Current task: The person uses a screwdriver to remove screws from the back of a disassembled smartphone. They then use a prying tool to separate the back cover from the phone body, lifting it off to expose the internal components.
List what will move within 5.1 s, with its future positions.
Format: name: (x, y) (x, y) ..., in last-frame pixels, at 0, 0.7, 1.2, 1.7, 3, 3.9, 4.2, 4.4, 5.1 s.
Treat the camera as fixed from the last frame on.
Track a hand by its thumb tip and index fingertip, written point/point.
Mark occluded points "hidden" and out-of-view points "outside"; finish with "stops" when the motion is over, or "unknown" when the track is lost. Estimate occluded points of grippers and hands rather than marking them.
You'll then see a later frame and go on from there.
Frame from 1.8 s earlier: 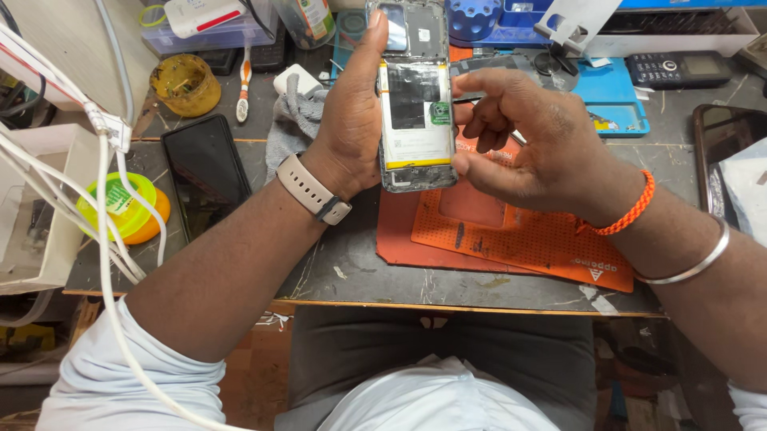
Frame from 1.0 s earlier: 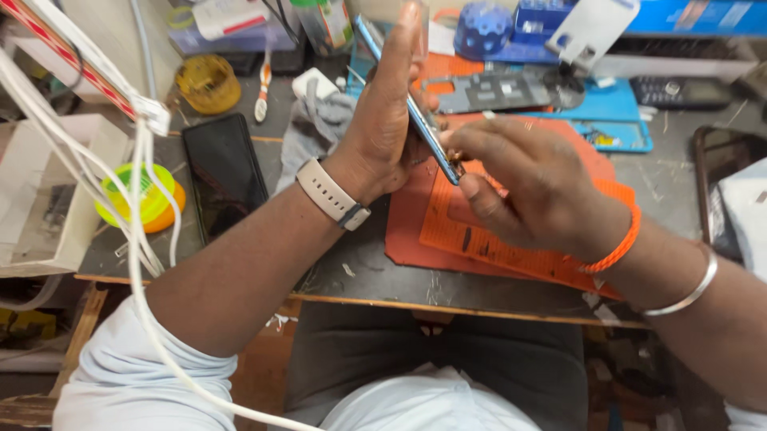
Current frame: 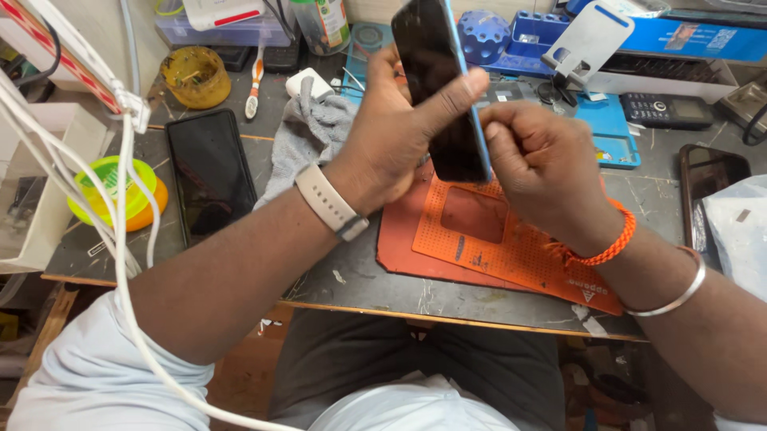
blue smartphone with back cover removed: (441, 90) (423, 89) (417, 71) (417, 61) (423, 63) (466, 152) (458, 158) (449, 165) (446, 166)
left hand: (473, 72)/(434, 43) (468, 81)/(410, 45) (446, 56)/(402, 37) (446, 53)/(401, 32) (442, 50)/(407, 27) (474, 106)/(478, 137) (468, 113)/(474, 148) (465, 114)/(472, 148) (457, 120)/(466, 146)
right hand: (491, 125)/(474, 120) (472, 174)/(436, 131) (484, 142)/(458, 112) (488, 134)/(465, 110) (492, 132)/(468, 122) (494, 128)/(563, 46) (489, 145)/(555, 64) (481, 164)/(538, 96) (471, 158)/(505, 112)

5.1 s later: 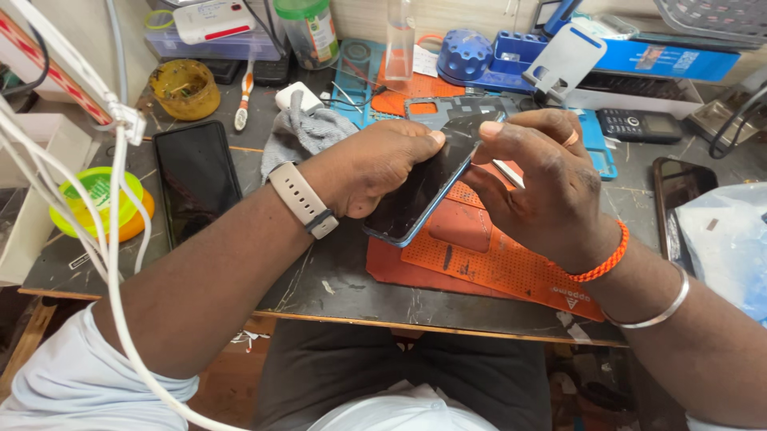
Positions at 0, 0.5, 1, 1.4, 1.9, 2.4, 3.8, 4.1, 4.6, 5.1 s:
left hand: (441, 134)/(450, 160) (443, 139)/(445, 169) (445, 138)/(450, 172) (443, 131)/(451, 162) (443, 136)/(449, 169) (444, 139)/(450, 170) (442, 146)/(444, 175) (440, 151)/(444, 176) (440, 151)/(446, 180) (448, 155)/(451, 181)
right hand: (455, 171)/(486, 129) (462, 168)/(484, 142) (456, 165)/(479, 149) (460, 158)/(478, 143) (463, 162)/(477, 152) (461, 165)/(475, 161) (462, 158)/(474, 144) (457, 178)/(472, 133) (448, 188)/(472, 159) (440, 207)/(456, 184)

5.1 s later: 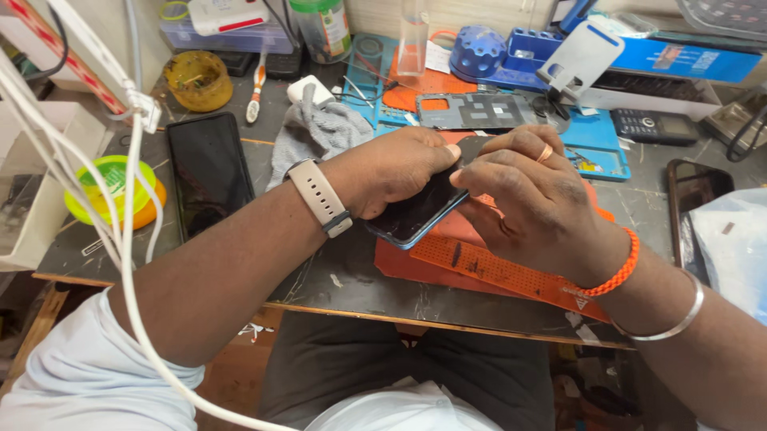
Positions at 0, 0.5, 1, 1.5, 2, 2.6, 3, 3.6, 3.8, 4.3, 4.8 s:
blue smartphone with back cover removed: (436, 189) (446, 179) (448, 178) (451, 179) (506, 115) (507, 115) (507, 130) (509, 130) (509, 128) (499, 122) (494, 132)
left hand: (457, 151)/(460, 178) (457, 144)/(460, 175) (460, 135)/(465, 165) (468, 140)/(465, 174) (463, 116)/(483, 160) (502, 149)/(506, 135) (501, 164)/(516, 142) (498, 164)/(514, 138) (477, 151)/(504, 112) (458, 138)/(484, 103) (453, 145)/(481, 113)
right hand: (449, 202)/(465, 180) (446, 232)/(436, 230) (424, 250)/(439, 243) (439, 258)/(442, 249) (544, 99)/(604, 73) (551, 110)/(622, 50) (542, 133)/(609, 87) (547, 139)/(603, 84) (523, 155)/(603, 90) (517, 132)/(571, 105) (516, 129)/(562, 119)

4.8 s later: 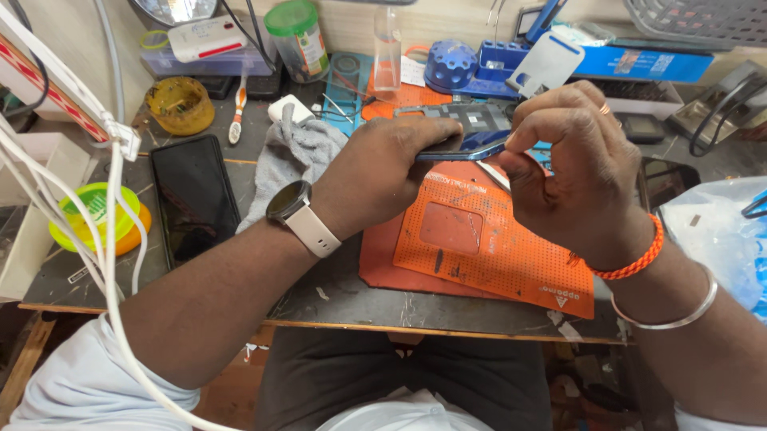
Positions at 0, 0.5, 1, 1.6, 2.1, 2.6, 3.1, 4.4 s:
blue smartphone with back cover removed: (467, 146) (467, 144) (464, 149) (453, 111) (459, 113) (434, 97) (424, 89) (450, 98)
left hand: (431, 159)/(455, 128) (433, 161)/(457, 128) (435, 161)/(457, 123) (460, 149)/(467, 137) (468, 153)/(477, 142) (452, 130)/(464, 109) (449, 124)/(462, 106) (464, 138)/(478, 114)
right hand: (485, 143)/(526, 132) (467, 165)/(526, 134) (463, 163)/(522, 139) (481, 136)/(512, 110) (485, 135)/(495, 127) (454, 163)/(481, 134) (448, 160)/(482, 146) (487, 138)/(503, 122)

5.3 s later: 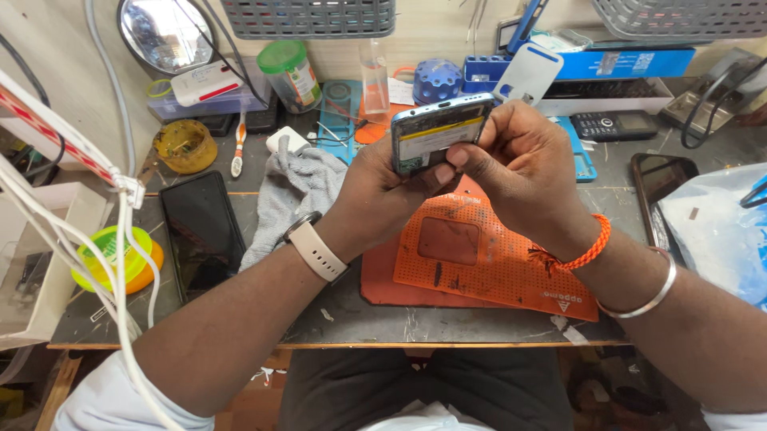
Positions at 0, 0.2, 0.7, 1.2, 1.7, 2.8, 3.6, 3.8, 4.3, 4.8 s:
blue smartphone with back cover removed: (437, 134) (440, 135) (454, 147) (453, 152) (451, 160) (440, 160) stops
left hand: (450, 170)/(454, 147) (453, 171)/(459, 149) (451, 172)/(451, 152) (457, 196)/(474, 157) (435, 185)/(437, 163) (419, 173)/(413, 163) (430, 181)/(411, 177) stops
right hand: (458, 150)/(480, 147) (461, 154)/(486, 148) (478, 153)/(510, 135) (495, 149)/(526, 119) (486, 169)/(518, 127) (462, 151)/(499, 144) (446, 174)/(506, 147) (447, 177)/(506, 149) stops

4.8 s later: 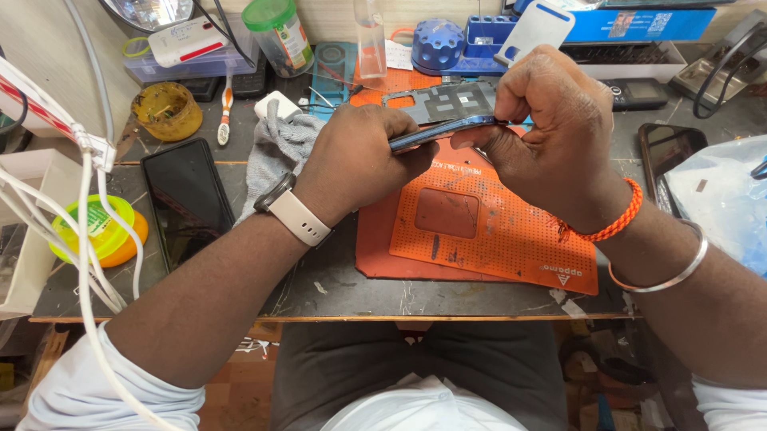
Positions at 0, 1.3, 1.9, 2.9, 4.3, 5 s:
blue smartphone with back cover removed: (443, 131) (423, 108) (415, 114) (421, 78) (458, 106) (445, 117)
left hand: (434, 149)/(412, 147) (394, 104)/(407, 82) (373, 58)/(403, 94) (414, 91)/(413, 77) (412, 84)/(401, 102) (397, 65)/(392, 82)
right hand: (447, 144)/(514, 118) (462, 139)/(491, 80) (449, 140)/(470, 131) (449, 118)/(455, 87) (437, 177)/(419, 140) (425, 176)/(412, 157)

